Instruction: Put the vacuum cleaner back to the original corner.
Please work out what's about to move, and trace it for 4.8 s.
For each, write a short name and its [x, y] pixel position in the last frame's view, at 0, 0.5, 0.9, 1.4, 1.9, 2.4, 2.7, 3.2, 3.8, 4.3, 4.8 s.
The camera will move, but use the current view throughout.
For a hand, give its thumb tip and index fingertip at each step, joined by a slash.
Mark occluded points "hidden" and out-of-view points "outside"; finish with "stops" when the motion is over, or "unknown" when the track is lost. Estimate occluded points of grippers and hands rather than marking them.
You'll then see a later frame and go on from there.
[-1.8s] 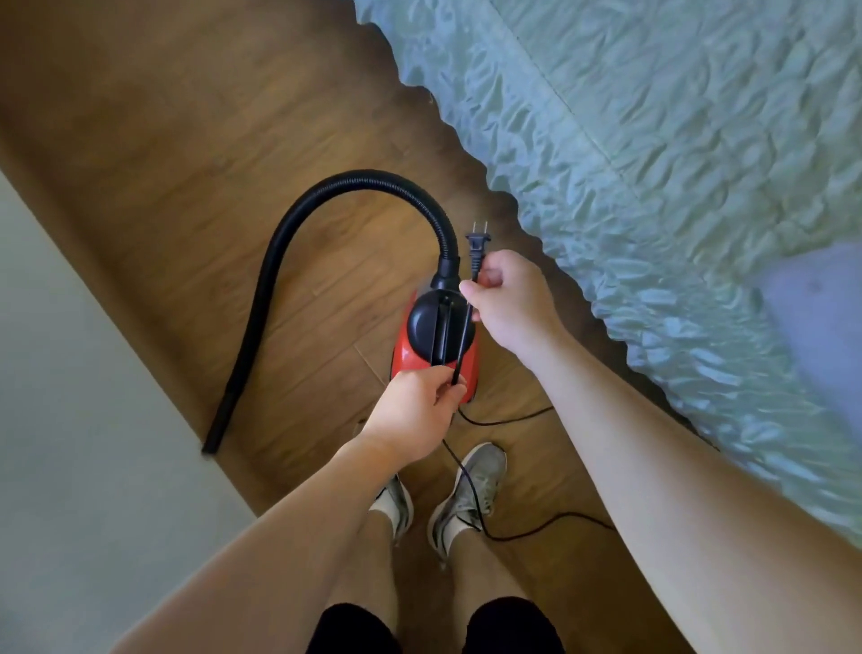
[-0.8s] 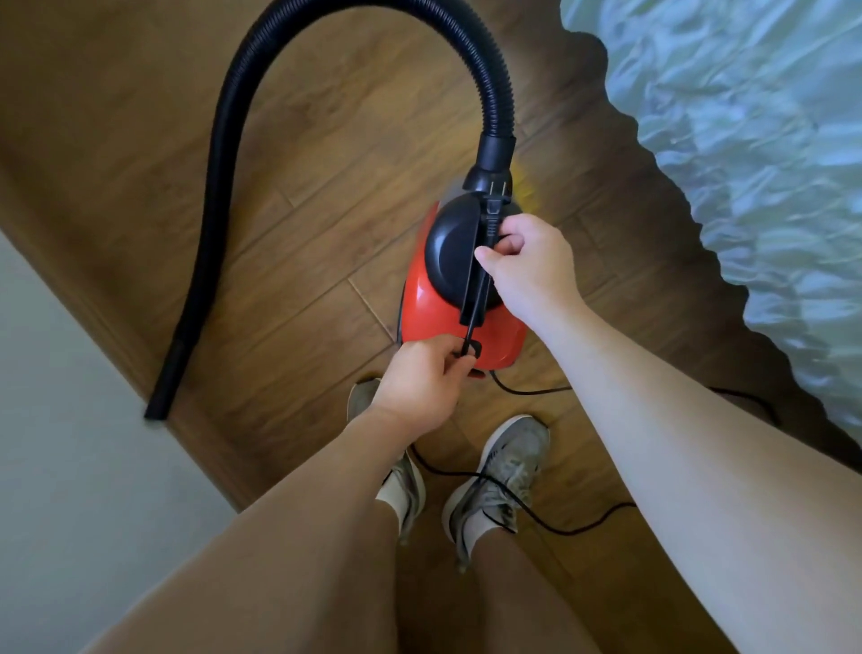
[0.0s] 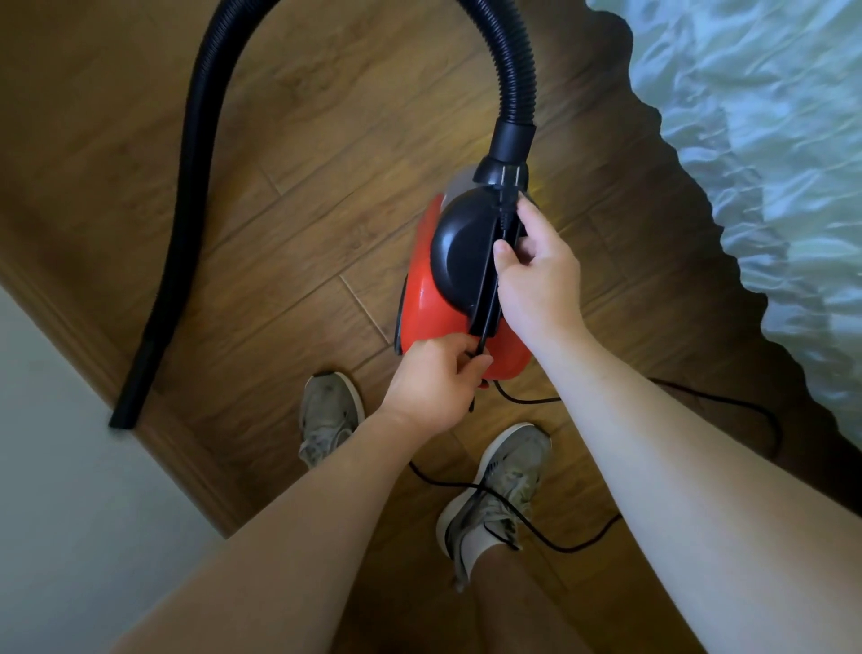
red and black vacuum cleaner: [471, 270] [471, 268] [478, 266] [475, 268] [474, 264] [471, 258] [472, 258] [474, 260] [488, 259] [519, 200] outside
left hand: [483, 350]/[486, 351] [472, 344]/[474, 337] [460, 305]/[463, 290] [427, 230]/[412, 174] [451, 102]/outside [449, 49]/outside [458, 29]/outside [434, 38]/[432, 6] [383, 66]/[371, 46] [335, 17]/outside unknown
right hand: [499, 246]/[512, 191] [502, 236]/[487, 242] [502, 236]/[487, 242] [500, 235]/[478, 244] [499, 234]/[478, 240] [492, 230]/[473, 239] [494, 231]/[476, 238] [501, 237]/[481, 246] [506, 228]/[486, 240] [553, 146]/[521, 174] unknown

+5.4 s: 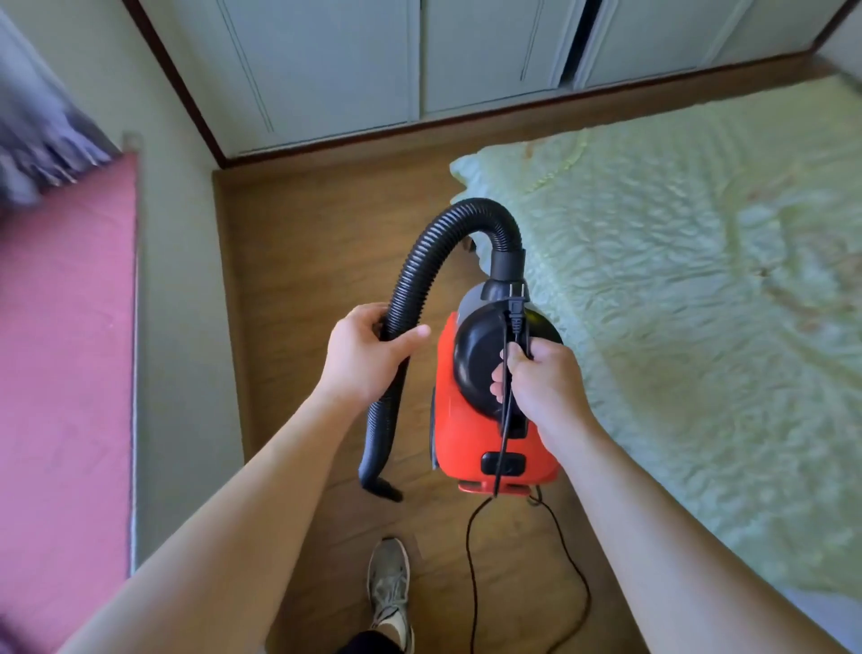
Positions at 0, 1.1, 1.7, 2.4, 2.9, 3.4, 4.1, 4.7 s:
red and black vacuum cleaner: [496, 386] outside outside outside outside outside outside outside
left hand: [427, 326]/[411, 323] outside outside outside outside outside outside outside
right hand: [513, 345]/[499, 363] outside outside outside outside outside outside outside

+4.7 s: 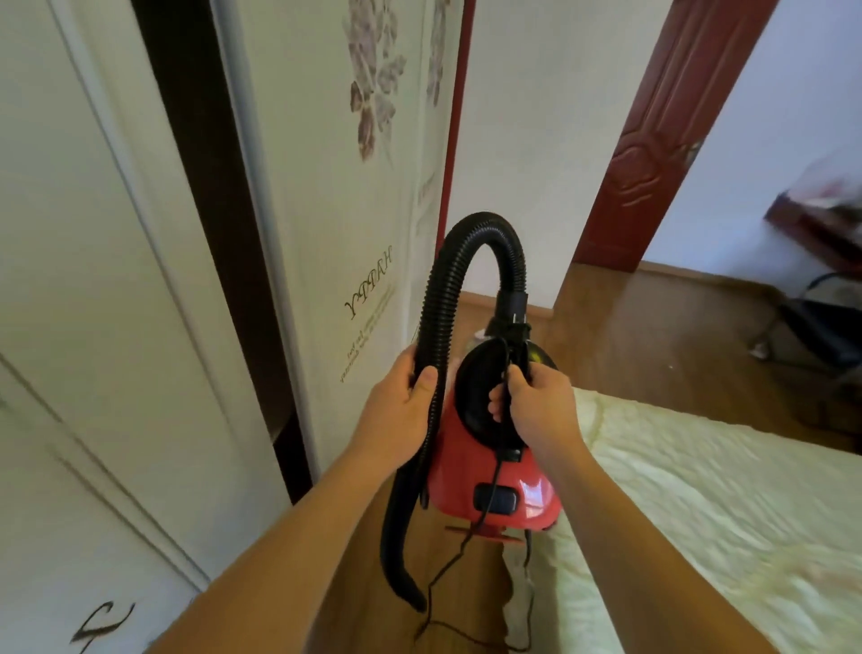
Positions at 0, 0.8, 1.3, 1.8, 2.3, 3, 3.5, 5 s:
red and black vacuum cleaner: [493, 429] [531, 280] [514, 232] [519, 205] [531, 178] [528, 169] [523, 175] [469, 264]
left hand: [429, 362]/[431, 338] [495, 244]/[491, 238] [489, 192]/[484, 185] [498, 170]/[497, 172] [510, 155]/[506, 154] [507, 149]/[503, 149] [502, 163]/[497, 164] [472, 274]/[469, 276]
right hand: [514, 367]/[498, 385] [536, 248]/[525, 256] [520, 211]/[513, 218] [523, 187]/[518, 193] [529, 165]/[526, 172] [522, 160]/[523, 165] [510, 168]/[513, 173] [464, 270]/[468, 266]

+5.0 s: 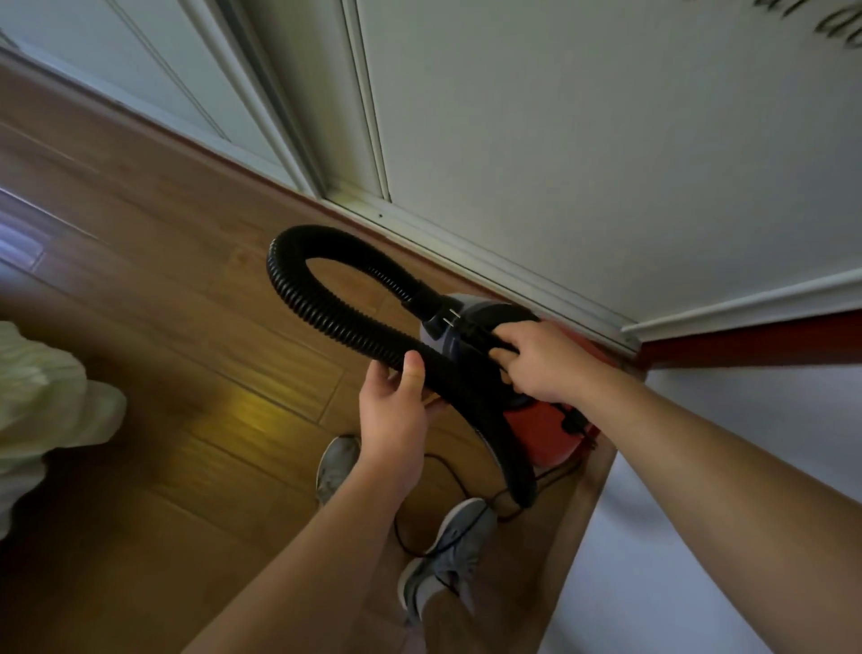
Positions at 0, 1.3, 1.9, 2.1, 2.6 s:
red and black vacuum cleaner: [512, 378] [478, 348] stops
left hand: [411, 355]/[419, 349] [409, 341]/[406, 329] [409, 338]/[407, 327] [411, 341]/[410, 331] [407, 349]/[401, 336]
right hand: [491, 352]/[494, 365] [475, 332]/[475, 341] [468, 326]/[467, 335] [474, 323]/[472, 333] [477, 324]/[478, 324]

